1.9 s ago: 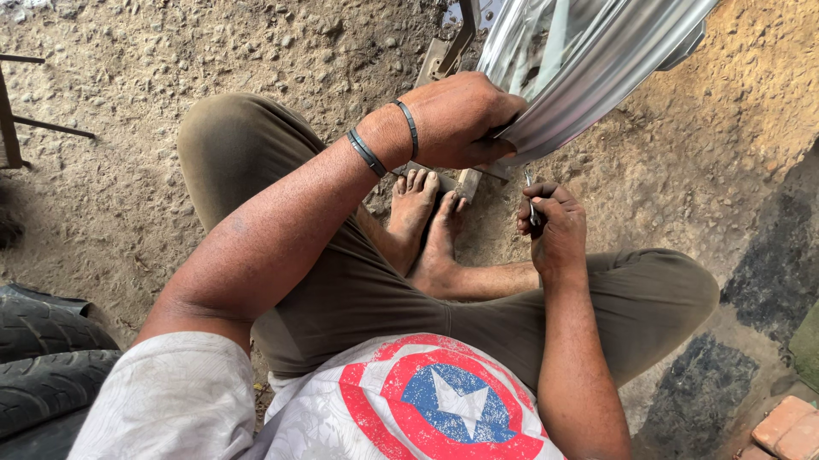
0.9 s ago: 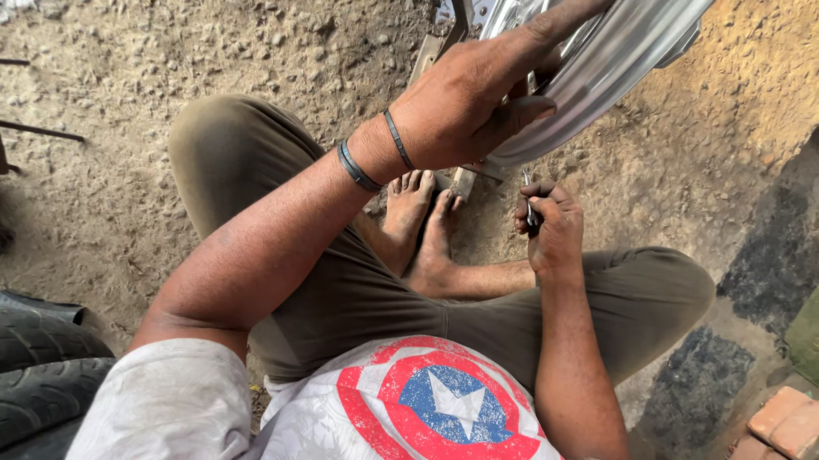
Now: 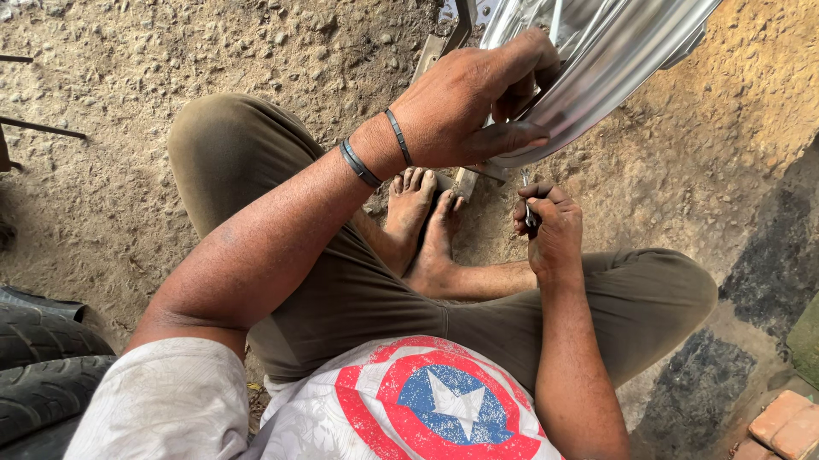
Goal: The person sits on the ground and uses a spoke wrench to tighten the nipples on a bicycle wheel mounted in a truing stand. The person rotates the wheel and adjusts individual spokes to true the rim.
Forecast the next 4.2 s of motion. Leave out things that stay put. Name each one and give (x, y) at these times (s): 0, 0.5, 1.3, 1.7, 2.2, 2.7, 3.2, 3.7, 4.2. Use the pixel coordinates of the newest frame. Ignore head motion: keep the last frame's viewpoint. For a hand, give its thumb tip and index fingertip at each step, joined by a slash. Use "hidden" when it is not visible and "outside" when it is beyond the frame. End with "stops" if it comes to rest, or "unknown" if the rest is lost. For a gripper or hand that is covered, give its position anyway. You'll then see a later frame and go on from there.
silver spoked wheel: (595, 41) (593, 44) (591, 42) (593, 44) (584, 57) (597, 49) (598, 7) outside outside
small metal spoke wrench: (527, 204) (528, 206) (527, 208) (524, 206) (516, 199) (541, 198) (604, 87) (633, 82) (676, 66)
left hand: (542, 136)/(551, 74) (540, 149)/(533, 95) (522, 145)/(508, 121) (508, 158)/(493, 136) (487, 162)/(483, 147) (527, 116)/(538, 99) (562, 44)/(538, 62) (593, 47)/(591, 44) (605, 54)/(598, 43)
right hand: (533, 203)/(525, 193) (534, 202)/(525, 194) (533, 204)/(524, 195) (531, 205)/(522, 198) (517, 203)/(510, 194) (537, 203)/(538, 190) (604, 101)/(593, 96) (635, 73)/(625, 77) (680, 46)/(678, 75)

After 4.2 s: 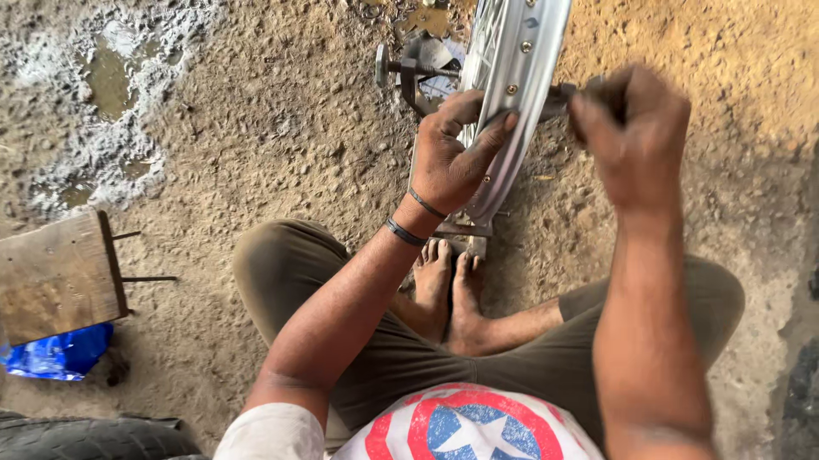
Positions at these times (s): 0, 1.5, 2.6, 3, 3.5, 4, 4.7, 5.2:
small metal spoke wrench: (578, 102) hidden (557, 162) (554, 158) hidden hidden (551, 126) (549, 187)
left hand: (513, 116)/(509, 109) (517, 124)/(515, 105) (504, 145)/(507, 117) (513, 152)/(512, 121) (507, 148)/(511, 118) (501, 135)/(503, 119) (500, 128)/(509, 117) (520, 101)/(505, 73)
right hand: (574, 89)/(584, 108) (589, 58)/(574, 103) (539, 146)/(545, 169) (552, 140)/(552, 163) (568, 43)/(546, 75) (526, 177)/(508, 208) (554, 93)/(550, 131) (555, 200)/(564, 235)

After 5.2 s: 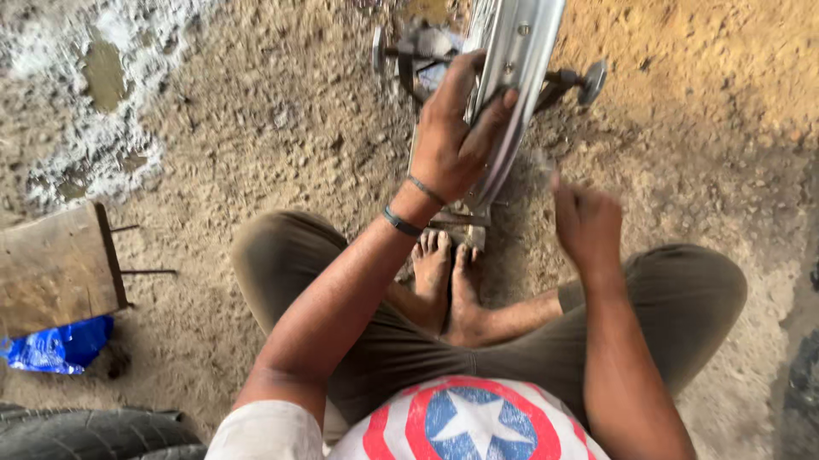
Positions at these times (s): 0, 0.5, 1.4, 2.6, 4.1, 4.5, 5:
silver spoked wheel: (512, 61) (490, 111) (508, 126) (453, 139) (490, 146) (485, 144) (480, 141)
small metal spoke wrench: (550, 172) (558, 230) (543, 237) (506, 194) (498, 198) stops
left hand: (516, 81)/(501, 53) (476, 110)/(488, 86) (430, 155)/(428, 151) (414, 189)/(413, 192) (477, 211)/(474, 199) (474, 210)/(469, 202) (471, 209)/(467, 202)
right hand: (556, 185)/(566, 221) (571, 236)/(571, 263) (541, 236)/(531, 229) (508, 193)/(525, 226) (498, 196)/(518, 221) stops

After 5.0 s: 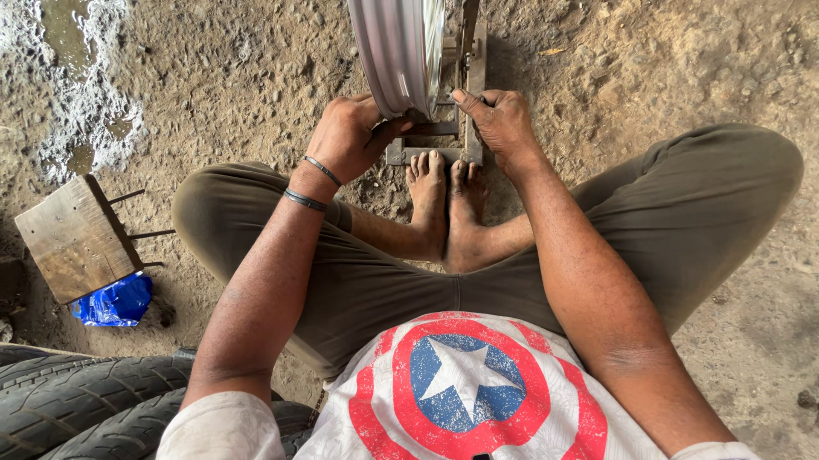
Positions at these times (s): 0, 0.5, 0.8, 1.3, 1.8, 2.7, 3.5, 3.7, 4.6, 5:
silver spoked wheel: (395, 32) (398, 33) (394, 33) (393, 31) (392, 34) (393, 33) (396, 39) (398, 37) (377, 26) outside
small metal spoke wrench: (456, 97) (461, 94) (458, 95) (458, 95) (457, 95) (458, 97) hidden hidden (454, 86) (438, 87)
left hand: (406, 120)/(404, 114) (375, 81)/(361, 47) (396, 87)/(368, 40) (401, 93)/(378, 52) (405, 96)/(379, 55) (405, 93)/(382, 76) (407, 117)/(405, 108) (407, 119)/(404, 115) (379, 115)/(374, 88) (385, 106)/(378, 91)
right hand: (455, 97)/(486, 123) (458, 96)/(483, 117) (457, 95)/(489, 120) (458, 94)/(485, 120) (457, 95)/(487, 121) (457, 96)/(489, 124) (457, 96)/(488, 123) (457, 96)/(490, 123) (465, 95)/(455, 76) (410, 78)/(406, 72)

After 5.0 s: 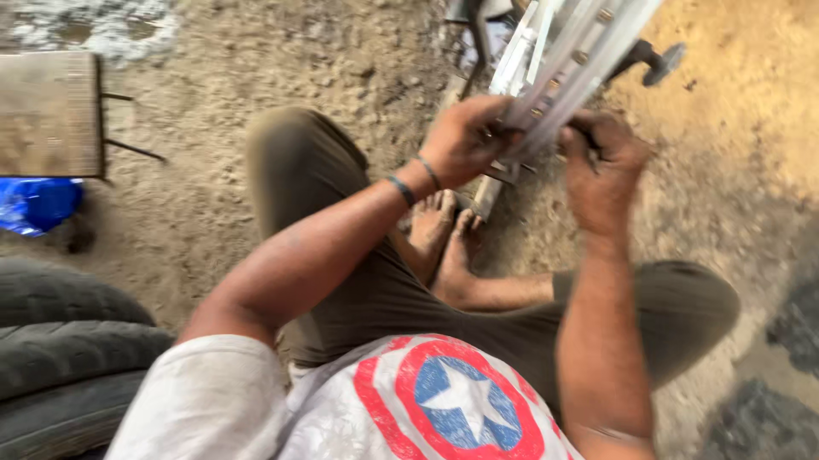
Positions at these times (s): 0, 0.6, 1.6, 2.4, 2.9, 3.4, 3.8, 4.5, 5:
silver spoked wheel: (573, 49) outside outside outside outside (573, 48) (553, 81) (577, 58) (592, 57)
small metal spoke wrench: (582, 141) (607, 124) hidden (591, 133) (636, 168) (674, 198) (617, 179) (573, 180) (568, 186)
left hand: (519, 133)/(520, 119) (525, 132)/(530, 106) (526, 119)/(527, 100) (525, 123)/(525, 105) (544, 99)/(547, 64) unknown
right hand: (562, 123)/(564, 117) (573, 114)/(575, 116) (535, 133)/(538, 128) (538, 109)/(561, 115) (646, 129)/(630, 172) (669, 198)/(650, 237) (616, 187)/(600, 218) (571, 187)/(567, 219) (563, 189)/(562, 222)

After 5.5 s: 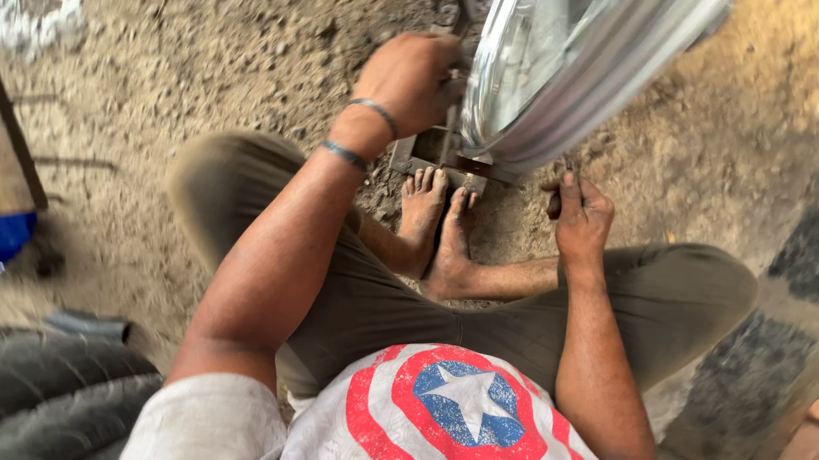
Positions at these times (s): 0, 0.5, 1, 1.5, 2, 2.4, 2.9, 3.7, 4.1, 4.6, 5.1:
silver spoked wheel: (582, 49) (526, 59) (512, 54) (509, 57) (531, 67) (598, 31) (610, 31) (603, 40) (605, 38) (599, 34) (588, 28)
small metal spoke wrench: (568, 169) (566, 163) (564, 157) (559, 156) (564, 151) hidden hidden hidden hidden hidden hidden
left hand: (458, 79)/(459, 65) (463, 59)/(464, 48) (463, 62)/(468, 52) (466, 72)/(471, 58) (450, 110)/(453, 92) (447, 126)/(452, 118) (438, 124)/(448, 120) (438, 120)/(452, 115) (437, 116)/(452, 114) (438, 117)/(452, 113) (510, 120)/(493, 94)
right hand: (565, 175)/(548, 194) (568, 153)/(560, 159) (537, 143)/(537, 161) (519, 144)/(535, 159) (527, 143)/(539, 152) (529, 144)/(538, 133) (529, 148)/(538, 141) (526, 148)/(538, 136) (528, 150)/(537, 136) (531, 153)/(539, 135) (521, 134)/(530, 135)

